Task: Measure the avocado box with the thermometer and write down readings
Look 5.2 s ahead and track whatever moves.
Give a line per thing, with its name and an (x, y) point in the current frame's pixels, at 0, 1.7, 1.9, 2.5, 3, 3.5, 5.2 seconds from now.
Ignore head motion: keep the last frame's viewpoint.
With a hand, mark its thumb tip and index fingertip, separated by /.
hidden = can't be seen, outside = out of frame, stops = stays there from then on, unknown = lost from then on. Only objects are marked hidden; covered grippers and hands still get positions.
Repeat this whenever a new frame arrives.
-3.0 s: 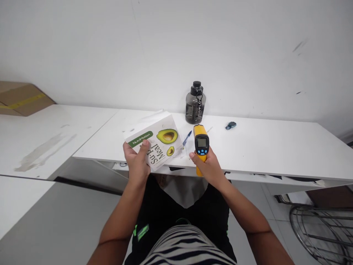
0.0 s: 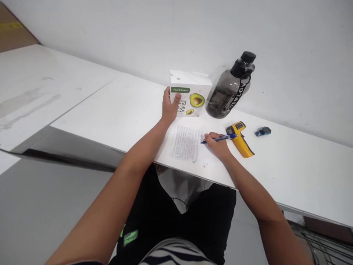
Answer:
white avocado meal box: (189, 95) (197, 96) (195, 96) (184, 76) (206, 93) (213, 98) (175, 81)
yellow infrared thermometer: (239, 138) (239, 138) (239, 138) (238, 133) (267, 127) (239, 130) (249, 128)
blue ballpoint pen: (217, 139) (205, 140) (196, 137) (199, 136) stops
left hand: (177, 94)/(174, 85) (194, 112)/(178, 89) (193, 111)/(179, 93) (175, 87)/(174, 77) (192, 108)/(183, 93) (198, 116)/(187, 95) (178, 93)/(161, 86)
right hand: (203, 134)/(209, 144) (207, 137)/(202, 128) (207, 135)/(202, 125) (227, 133)/(236, 137) (272, 139)/(245, 129) (242, 147)/(225, 140) (271, 128)/(235, 128)

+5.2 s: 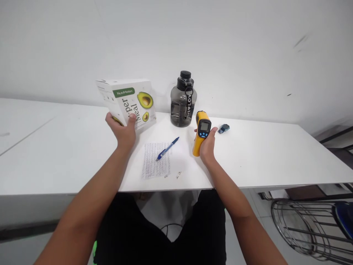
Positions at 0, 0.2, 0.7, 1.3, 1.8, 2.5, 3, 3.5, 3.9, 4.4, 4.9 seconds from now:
white avocado meal box: (130, 105) (129, 105) (136, 107) (144, 108) stops
yellow infrared thermometer: (202, 131) (202, 131) (200, 130) (198, 139) stops
blue ballpoint pen: (168, 149) (168, 149) (168, 149) (167, 150) (181, 150) (177, 151) (174, 152) (170, 153) (168, 153) (172, 159) (163, 155)
left hand: (135, 115)/(114, 112) (135, 114)/(114, 112) (140, 116)/(122, 113) (149, 125)/(132, 119) stops
right hand: (218, 126)/(196, 133) (219, 126)/(197, 134) (202, 127)/(200, 132) (180, 142)/(176, 136) (171, 143)/(175, 148) (169, 149)/(177, 156) (170, 149)/(178, 156) (169, 148)/(178, 155) (171, 148)/(180, 154) (169, 149)/(171, 152) (178, 146)/(173, 138)

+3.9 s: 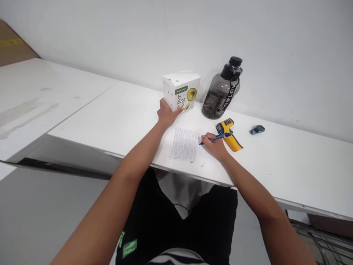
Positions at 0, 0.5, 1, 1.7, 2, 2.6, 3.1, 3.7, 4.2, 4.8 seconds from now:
white avocado meal box: (181, 92) (181, 93) (181, 92) (176, 92) (178, 82) (204, 99) (205, 100) (204, 100) (176, 84) (174, 88)
yellow infrared thermometer: (228, 134) (228, 134) (228, 134) (226, 129) (233, 118) (219, 130) (216, 131) (215, 132) (233, 125) (236, 125)
blue ballpoint pen: (215, 138) (221, 145) (204, 139) (207, 144) stops
left hand: (182, 109)/(168, 99) (182, 109)/(168, 100) (182, 109)/(168, 101) (174, 97)/(164, 97) (171, 99)/(166, 89) (187, 118)/(183, 95) (189, 121)/(184, 94) (187, 121)/(182, 94) (174, 100)/(162, 91) (172, 99)/(160, 94)
right hand: (201, 136)/(208, 144) (199, 136)/(199, 140) (205, 136)/(201, 127) (217, 132)/(227, 133) (223, 120)/(229, 122) (218, 149)/(210, 130) (215, 151)/(211, 129) (215, 150)/(211, 131) (247, 124)/(221, 127) (250, 122)/(225, 127)

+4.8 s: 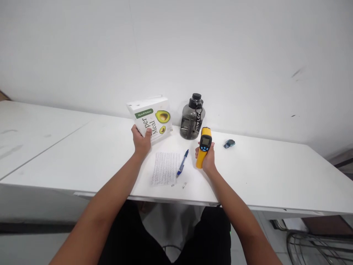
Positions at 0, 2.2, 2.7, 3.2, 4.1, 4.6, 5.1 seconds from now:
white avocado meal box: (152, 119) (159, 124) (161, 123) (162, 123) stops
blue ballpoint pen: (183, 163) (183, 163) (180, 167) (173, 159) (184, 164) stops
left hand: (150, 129)/(139, 126) (157, 132)/(145, 127) (163, 137)/(150, 130) stops
right hand: (216, 141)/(199, 147) (200, 151)/(205, 146) (192, 159)/(181, 157) (187, 156)/(186, 155) (177, 158)/(184, 166) stops

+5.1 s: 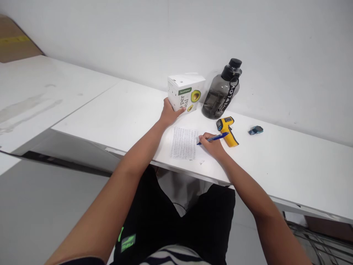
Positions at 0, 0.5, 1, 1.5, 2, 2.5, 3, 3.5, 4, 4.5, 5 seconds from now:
white avocado meal box: (186, 93) (186, 93) (186, 94) (186, 94) (184, 94) (188, 89) (203, 102) (202, 98) (203, 100) stops
yellow infrared thermometer: (227, 130) (227, 130) (227, 130) (227, 130) (227, 130) (227, 125) (226, 125) (226, 125) (216, 123) stops
blue ballpoint pen: (213, 138) (214, 138) (214, 139) (217, 138) (201, 140) (194, 138) stops
left hand: (184, 109)/(172, 99) (185, 109)/(172, 99) (184, 109)/(172, 99) (184, 109)/(172, 98) (183, 106)/(171, 99) (178, 95)/(174, 89) (186, 103)/(195, 98) (184, 105)/(183, 94) (188, 108)/(182, 95) (188, 112)/(182, 94) (188, 112)/(182, 94)
right hand: (198, 136)/(204, 144) (198, 136)/(202, 144) (199, 136)/(204, 144) (201, 133)/(205, 142) (206, 135)/(202, 129) (221, 127)/(230, 123) (219, 131)/(227, 128) (220, 129)/(228, 130) (211, 137)/(212, 128) (209, 138)/(210, 129) (209, 138)/(211, 131)

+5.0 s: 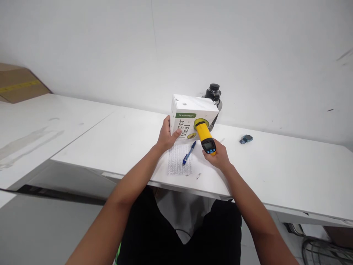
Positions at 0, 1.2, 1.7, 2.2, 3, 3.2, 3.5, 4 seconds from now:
white avocado meal box: (193, 118) (173, 113) stops
yellow infrared thermometer: (206, 138) hidden (230, 130) (229, 132) (226, 135) stops
left hand: (180, 131)/(174, 116) (177, 125)/(163, 119) stops

